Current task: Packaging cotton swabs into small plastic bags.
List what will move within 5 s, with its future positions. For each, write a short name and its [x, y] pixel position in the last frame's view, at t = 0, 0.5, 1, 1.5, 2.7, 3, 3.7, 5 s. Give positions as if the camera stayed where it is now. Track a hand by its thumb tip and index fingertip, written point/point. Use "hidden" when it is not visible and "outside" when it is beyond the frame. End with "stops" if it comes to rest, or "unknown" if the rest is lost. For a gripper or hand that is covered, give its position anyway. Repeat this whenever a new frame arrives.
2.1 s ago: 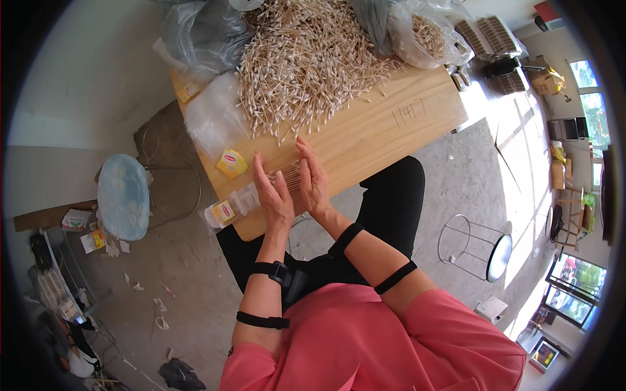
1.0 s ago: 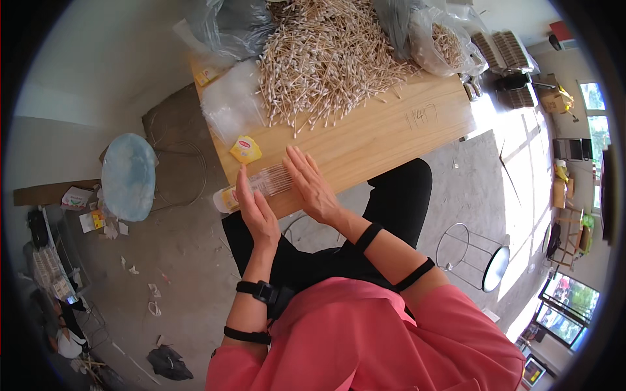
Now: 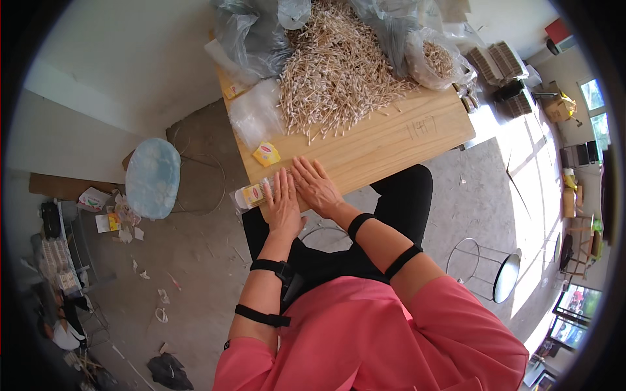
bunch of wooden cotton swabs: hidden hidden hidden [284, 184] [275, 187] [277, 186] [283, 183] [265, 192]
left hand: [304, 217]/[288, 175] [295, 212]/[284, 169] [291, 199]/[287, 172] [280, 209]/[249, 181] unknown
right hand: [300, 190]/[293, 168] [298, 190]/[291, 168] [300, 190]/[293, 168] [301, 189]/[294, 167] [287, 195]/[278, 172] unknown

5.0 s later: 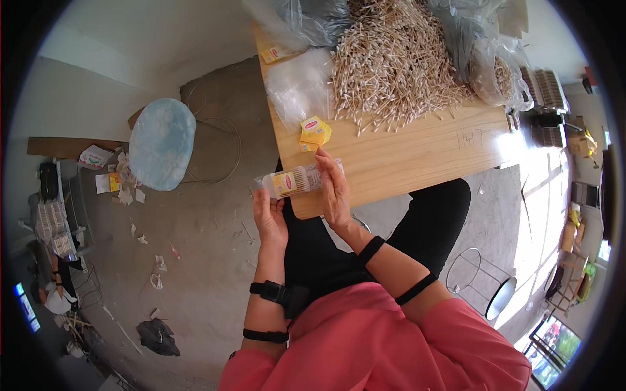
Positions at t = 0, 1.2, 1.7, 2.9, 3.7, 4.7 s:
bunch of wooden cotton swabs: [297, 180] [281, 183] [276, 182] stops
left hand: [260, 187]/[263, 183] [276, 180]/[287, 175] stops
right hand: [324, 170]/[315, 158] [303, 169]/[296, 154] [307, 209]/[307, 179] [297, 200]/[294, 177] [296, 192]/[298, 169] [300, 190]/[296, 167]

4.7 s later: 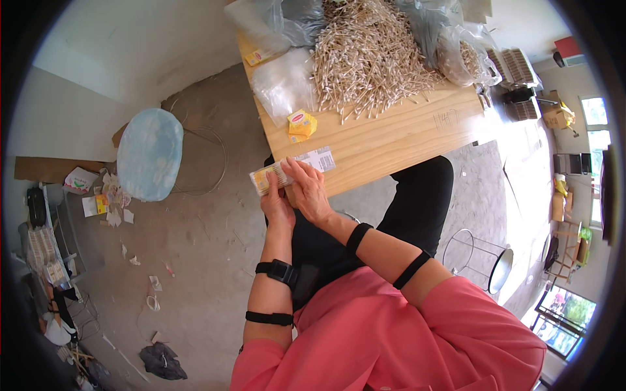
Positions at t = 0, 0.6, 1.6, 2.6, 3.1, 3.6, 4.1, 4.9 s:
small clear plastic bag with yellow label: [266, 179] [267, 178] [268, 177] [270, 177] [266, 178] [246, 186] [294, 182] [367, 158]
bunch of wooden cotton swabs: [267, 179] [267, 178] [267, 177] [270, 177] [266, 178] [246, 186] [294, 182] hidden
left hand: [268, 173]/[277, 169] [267, 172]/[278, 168] [272, 172]/[277, 167] [259, 178]/[253, 173] [261, 173]/[267, 170] [239, 183]/[242, 178] [280, 190]/[290, 169] [364, 159]/[365, 155]
right hand: [294, 182]/[288, 160] [299, 195]/[289, 176] [290, 186]/[286, 164] [303, 188]/[301, 161] [301, 192]/[290, 170] [377, 189]/[373, 173] [318, 194]/[321, 177] [377, 161]/[376, 156]

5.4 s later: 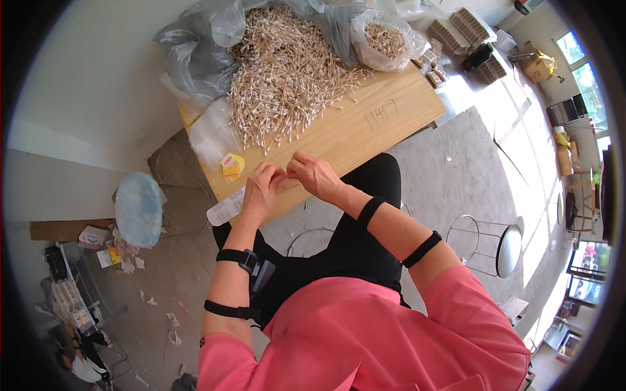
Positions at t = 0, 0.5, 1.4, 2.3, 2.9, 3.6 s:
small clear plastic bag with yellow label: [286, 182] [291, 183] [303, 218] [321, 261] [331, 259] [340, 266]
bunch of wooden cotton swabs: hidden hidden [303, 219] [321, 263] [331, 260] [340, 268]
left hand: [282, 177]/[281, 173] [289, 181]/[286, 178] [287, 217]/[281, 213] [302, 260]/[299, 258] [305, 266]/[301, 260] [325, 262]/[319, 262]
right hand: [291, 175]/[293, 171] [295, 181]/[299, 177] [324, 210]/[327, 203] [339, 255]/[337, 251] [355, 250]/[355, 247] [354, 258]/[355, 251]

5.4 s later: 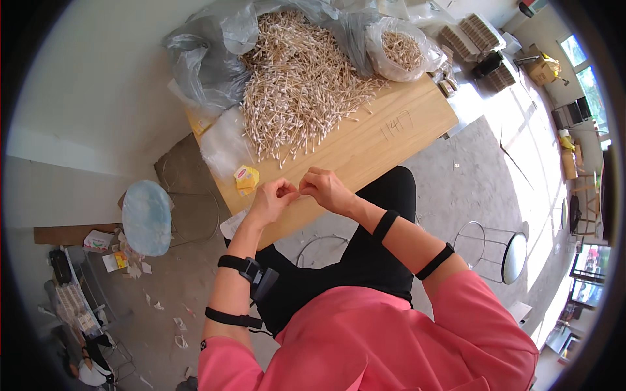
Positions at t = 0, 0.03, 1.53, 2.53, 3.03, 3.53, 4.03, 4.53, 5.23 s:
small clear plastic bag with yellow label: [297, 195] [298, 194] [305, 193] [305, 198] [295, 223] [322, 259] [293, 219] [298, 199] [293, 203]
bunch of wooden cotton swabs: hidden hidden hidden [305, 200] [294, 222] [322, 259] [291, 219] hidden hidden
left hand: [297, 197]/[293, 193] [297, 197]/[293, 194] [303, 186]/[303, 182] [291, 187]/[287, 180] [301, 235]/[278, 208] [338, 253]/[319, 243] [288, 232]/[273, 214] [294, 202]/[292, 199] [293, 203]/[291, 198]
right hand: [304, 192]/[306, 189] [304, 192]/[306, 189] [314, 189]/[312, 185] [313, 183]/[313, 182] [332, 210]/[328, 201] [330, 232]/[306, 220] [327, 208]/[327, 202] [305, 199]/[307, 195] [301, 204]/[303, 194]

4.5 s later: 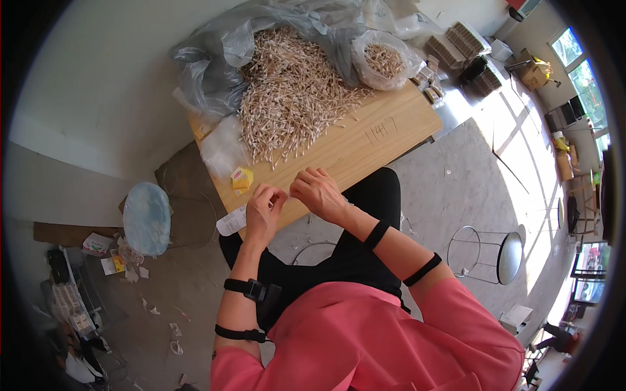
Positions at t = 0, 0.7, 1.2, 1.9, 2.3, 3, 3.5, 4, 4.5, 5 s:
small clear plastic bag with yellow label: [288, 195] [284, 202] [287, 201] [290, 200] [288, 199] [328, 204] [342, 218] [359, 228] [376, 215] [365, 216]
bunch of wooden cotton swabs: hidden hidden hidden hidden hidden [328, 204] [342, 218] [359, 228] [376, 215] [365, 216]
left hand: [284, 198]/[282, 195] [284, 202]/[283, 198] [287, 202]/[283, 197] [287, 202]/[285, 198] [284, 196]/[284, 193] [340, 208]/[312, 171] [354, 218]/[346, 193] [369, 236]/[359, 209] [364, 263]/[340, 224] [338, 254]/[327, 222]
right hand: [294, 195]/[295, 192] [291, 203]/[294, 194] [293, 203]/[294, 195] [300, 197]/[300, 193] [294, 199]/[294, 194] [332, 198]/[321, 194] [343, 205]/[328, 189] [381, 191]/[374, 186] [412, 208]/[416, 206] [407, 215]/[413, 215]

